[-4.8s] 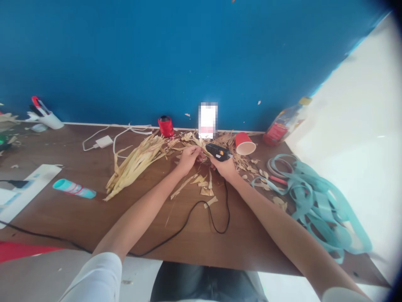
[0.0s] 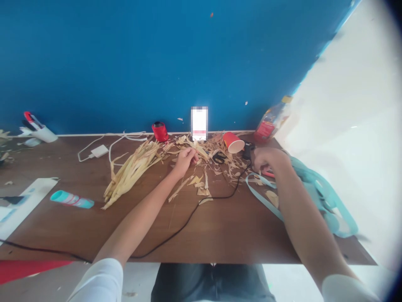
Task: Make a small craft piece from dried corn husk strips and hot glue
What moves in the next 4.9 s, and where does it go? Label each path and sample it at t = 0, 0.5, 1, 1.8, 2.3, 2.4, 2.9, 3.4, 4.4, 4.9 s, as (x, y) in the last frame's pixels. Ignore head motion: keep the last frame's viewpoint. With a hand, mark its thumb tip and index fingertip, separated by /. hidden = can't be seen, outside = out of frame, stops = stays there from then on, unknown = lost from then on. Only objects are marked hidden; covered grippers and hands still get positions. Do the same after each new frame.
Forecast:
left hand: (196, 149)/(198, 153) (197, 149)/(199, 154) (199, 151)/(201, 156) (199, 152)/(200, 156) (201, 154)/(202, 155) (201, 154)/(203, 155) (203, 156)/(204, 157) (204, 157)/(205, 160) (203, 157)/(202, 162) (204, 157)/(202, 162)
right hand: (258, 173)/(258, 168) (256, 159)/(255, 158) unknown

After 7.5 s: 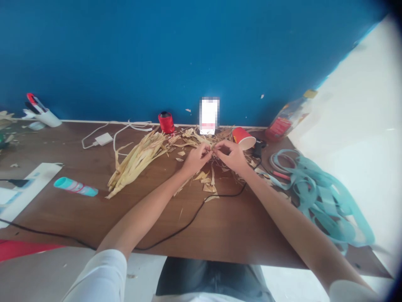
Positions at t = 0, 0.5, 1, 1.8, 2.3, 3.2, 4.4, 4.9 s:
left hand: (212, 153)/(211, 152) (211, 152)/(212, 151) (212, 153)/(213, 152) (211, 149)/(211, 151) (212, 150)/(213, 153) (211, 150)/(212, 150) (213, 153)/(214, 153) (206, 147)/(205, 153)

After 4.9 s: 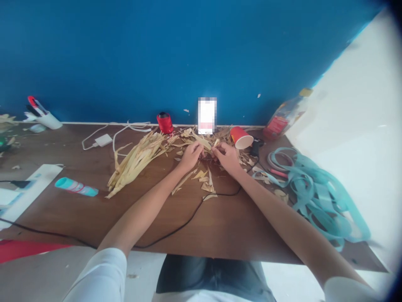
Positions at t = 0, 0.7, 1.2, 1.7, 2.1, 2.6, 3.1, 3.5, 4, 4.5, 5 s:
left hand: (203, 147)/(203, 153) (208, 150)/(212, 142) (209, 150)/(209, 149) (209, 147)/(210, 148) (207, 146)/(208, 148) (208, 147)/(208, 149) (207, 147)/(206, 148) (208, 148)/(207, 150) stops

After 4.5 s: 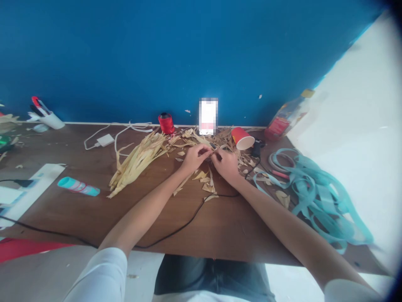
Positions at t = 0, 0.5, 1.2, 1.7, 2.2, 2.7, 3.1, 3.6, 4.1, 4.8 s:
left hand: (212, 152)/(211, 152) (211, 150)/(210, 151) (210, 152)/(212, 154) (212, 152)/(212, 153) (210, 151)/(209, 151) (210, 150)/(209, 151) (210, 149)/(209, 152) (210, 149)/(210, 152) (209, 148)/(210, 151) (206, 144)/(205, 146)

